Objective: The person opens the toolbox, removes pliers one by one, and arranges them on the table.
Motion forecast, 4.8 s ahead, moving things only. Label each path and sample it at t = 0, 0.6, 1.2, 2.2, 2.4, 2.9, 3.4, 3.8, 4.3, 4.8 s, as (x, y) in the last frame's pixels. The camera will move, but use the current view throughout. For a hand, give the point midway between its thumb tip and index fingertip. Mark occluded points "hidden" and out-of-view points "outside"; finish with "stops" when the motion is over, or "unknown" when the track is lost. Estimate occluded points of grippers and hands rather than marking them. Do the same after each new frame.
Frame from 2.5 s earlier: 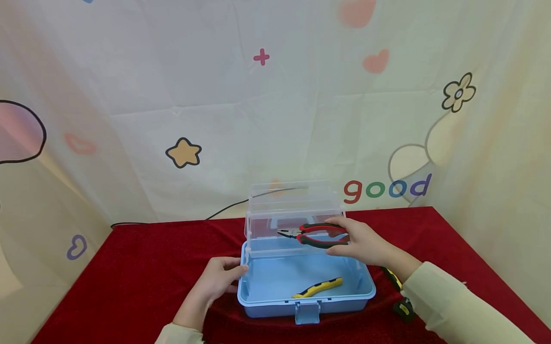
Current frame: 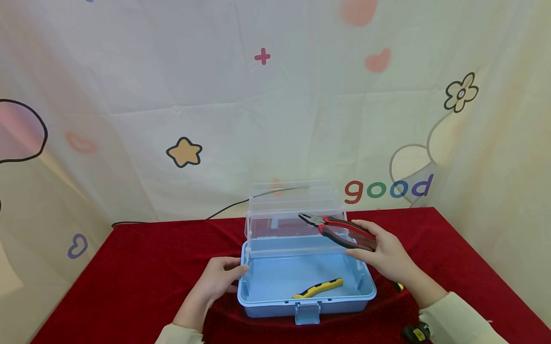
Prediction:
red and black pliers: (338, 230) (346, 232) (353, 233) (365, 233) (367, 233) (374, 233) (381, 233) (388, 234) (395, 234) (401, 235)
right hand: (346, 232) (352, 233) (359, 235) (371, 235) (373, 235) (379, 235) (385, 234) (390, 234) (396, 236) (401, 236)

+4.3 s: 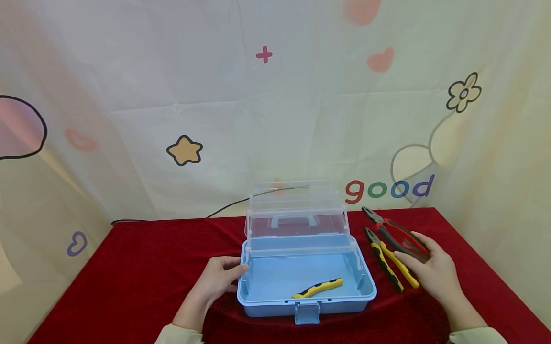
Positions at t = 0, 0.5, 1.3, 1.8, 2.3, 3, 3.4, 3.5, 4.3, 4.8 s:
red and black pliers: (395, 234) (402, 235) (407, 236) (409, 238) (409, 241) (407, 244) (405, 243) (405, 242) (402, 246) (402, 247)
right hand: (397, 236) (401, 236) (407, 238) (409, 240) (409, 241) (407, 244) (407, 243) (407, 243) (405, 251) (405, 253)

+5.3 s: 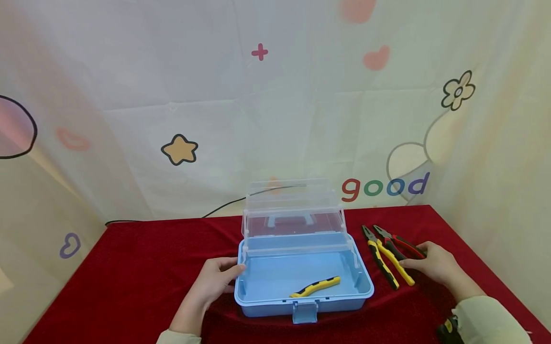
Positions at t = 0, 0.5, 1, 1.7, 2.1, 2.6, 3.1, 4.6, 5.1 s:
right hand: (402, 251) (402, 251) (403, 251) (401, 245) (391, 242) (374, 241) (362, 243) (327, 266) (323, 274)

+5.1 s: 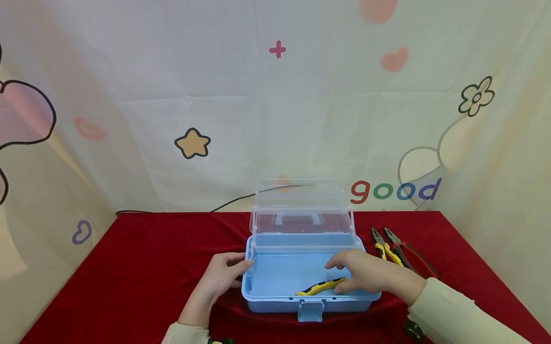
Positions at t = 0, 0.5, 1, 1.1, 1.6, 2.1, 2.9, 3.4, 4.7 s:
yellow and black pliers: (313, 290) (313, 290) (313, 291) (313, 290) (308, 283) (309, 283) (310, 281) (314, 277) (322, 276)

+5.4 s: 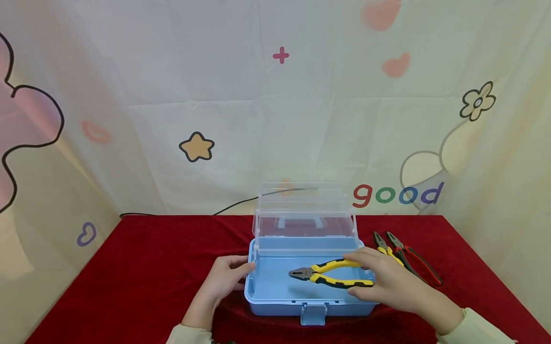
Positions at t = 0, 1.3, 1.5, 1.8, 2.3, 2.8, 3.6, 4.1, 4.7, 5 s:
yellow and black pliers: (331, 274) (341, 265) (342, 264) (348, 262) (354, 257) (361, 251) (373, 244) (381, 242) (393, 239) (397, 238)
right hand: (342, 269) (353, 262) (355, 262) (360, 260) (366, 256) (371, 252) (382, 245) (390, 244) (400, 241) (404, 241)

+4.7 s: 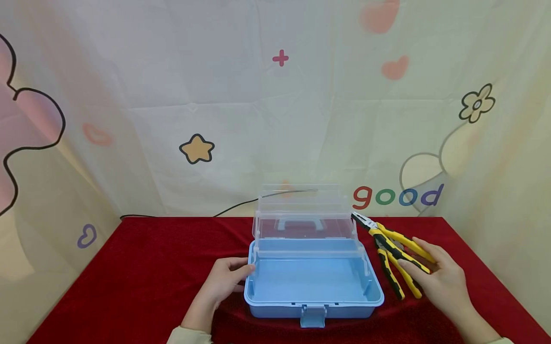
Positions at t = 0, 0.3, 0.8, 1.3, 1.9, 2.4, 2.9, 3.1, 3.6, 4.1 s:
yellow and black pliers: (393, 241) (397, 240) (406, 242) (413, 241) (424, 240) (429, 241) (431, 244) stops
right hand: (400, 243) (404, 242) (410, 243) (416, 243) (426, 242) (430, 241) (432, 242) stops

